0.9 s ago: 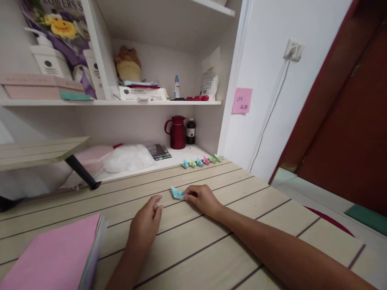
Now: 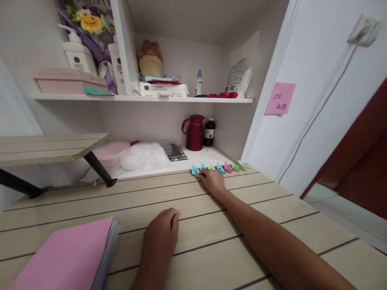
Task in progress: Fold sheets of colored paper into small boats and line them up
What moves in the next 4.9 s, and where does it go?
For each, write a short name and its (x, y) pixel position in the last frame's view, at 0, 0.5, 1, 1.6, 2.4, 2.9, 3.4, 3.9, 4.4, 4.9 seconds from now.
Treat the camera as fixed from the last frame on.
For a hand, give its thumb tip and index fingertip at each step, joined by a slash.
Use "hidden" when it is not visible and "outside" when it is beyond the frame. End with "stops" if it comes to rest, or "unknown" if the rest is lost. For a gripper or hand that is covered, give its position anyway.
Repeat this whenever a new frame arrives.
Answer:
pink paper sheet: (65, 258) (65, 258) (65, 258) (65, 258) (65, 258) (65, 258) (65, 258) (65, 258) (66, 267) (69, 265)
left hand: (174, 216)/(179, 221) (175, 215)/(180, 221) (175, 216)/(179, 222) (175, 216)/(180, 221) (175, 216)/(179, 220) (187, 218)/(183, 206) outside outside/(95, 255) outside/(93, 258) outside/(90, 255)
right hand: (199, 176)/(200, 176) (197, 172)/(197, 174) (198, 171)/(199, 172) (199, 172)/(200, 175) (222, 148)/(210, 152) (126, 229)/(128, 240) (185, 219)/(179, 217) (201, 243)/(200, 242) (191, 263)/(191, 265) (190, 270)/(188, 269)

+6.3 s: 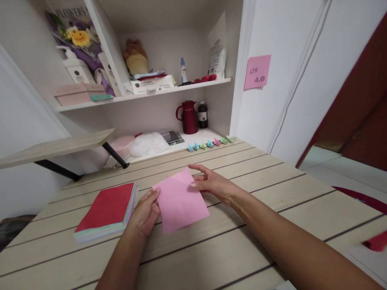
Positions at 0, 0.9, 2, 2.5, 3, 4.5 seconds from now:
pink paper sheet: (181, 200) (202, 227) (233, 281) (226, 254) (227, 251) (203, 253)
left hand: (163, 190)/(162, 186) (176, 196)/(185, 211) outside/(221, 272) (200, 269)/(187, 230) (208, 273)/(217, 243) outside/(217, 274)
right hand: (190, 185)/(189, 167) (193, 195)/(194, 195) outside/(234, 273) (250, 258)/(239, 220) (244, 255)/(231, 223) (214, 230)/(225, 232)

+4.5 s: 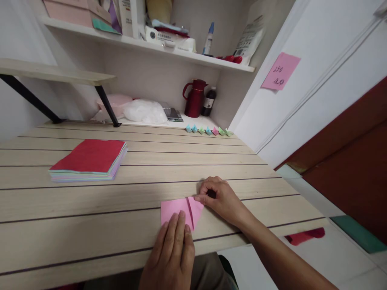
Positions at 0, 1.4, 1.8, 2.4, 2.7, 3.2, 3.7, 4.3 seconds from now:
pink paper sheet: (181, 213) (185, 224) (212, 244) (196, 220) (191, 219) (191, 233) (187, 222) (185, 221)
left hand: (187, 251)/(189, 230) (179, 255)/(193, 238) unknown
right hand: (195, 198)/(204, 201) (206, 255)/(196, 221) (221, 227)/(223, 227) (179, 213)/(178, 216) (176, 207)/(164, 198) (211, 258)/(195, 236) (199, 227)/(199, 219) (192, 215)/(198, 211)

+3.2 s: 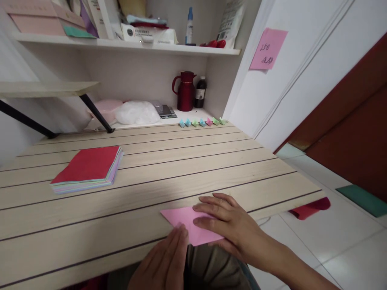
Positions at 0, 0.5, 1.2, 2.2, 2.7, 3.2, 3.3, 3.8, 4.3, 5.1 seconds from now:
pink paper sheet: (190, 224) (186, 215) (184, 214) hidden (199, 207) (195, 200) (194, 205) (187, 205) (181, 208) (180, 205)
left hand: (177, 260)/(190, 238) (178, 246)/(188, 226) (183, 244)/(185, 221) unknown
right hand: (212, 244)/(195, 226) (197, 217)/(197, 210) (191, 207)/(196, 203) (209, 188)/(203, 162) (199, 193)/(196, 165) (206, 193)/(206, 198) (210, 201)/(205, 206) (201, 200)/(198, 205) (186, 201)/(192, 194) (200, 238)/(188, 201)

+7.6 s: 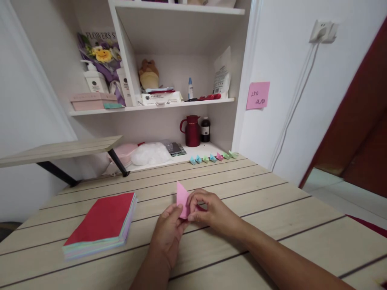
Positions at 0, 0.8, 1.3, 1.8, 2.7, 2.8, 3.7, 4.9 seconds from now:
pink paper sheet: (183, 201) (196, 199) (193, 194) (190, 199) (199, 212) (198, 211) (204, 220) (221, 246)
left hand: (186, 205)/(186, 204) (199, 205)/(195, 205) (195, 203)/(190, 204) (183, 195)/(180, 205) (191, 198)/(193, 201) (191, 199)/(192, 200) (196, 205)/(192, 199) (193, 224)/(209, 225)
right hand: (188, 218)/(194, 216) (197, 192)/(204, 194) (195, 197)/(197, 191) (207, 178)/(199, 185) (203, 191)/(199, 180) (202, 193)/(198, 179) (201, 210)/(201, 206) (226, 238)/(210, 236)

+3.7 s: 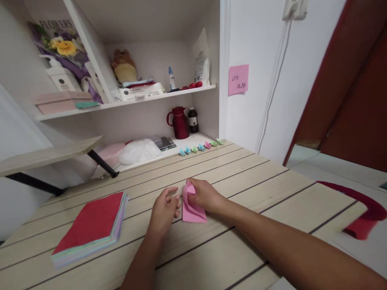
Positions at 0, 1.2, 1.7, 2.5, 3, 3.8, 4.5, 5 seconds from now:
pink paper sheet: (192, 207) (208, 227) (207, 228) outside outside outside outside outside
left hand: (183, 195)/(180, 190) (182, 213)/(198, 211) (187, 211)/(194, 206) outside outside outside/(218, 277) unknown
right hand: (189, 199)/(188, 194) (213, 220)/(197, 220) (214, 242)/(197, 220) outside (224, 275)/(226, 277) (232, 260)/(219, 237) outside (249, 281)/(231, 272)

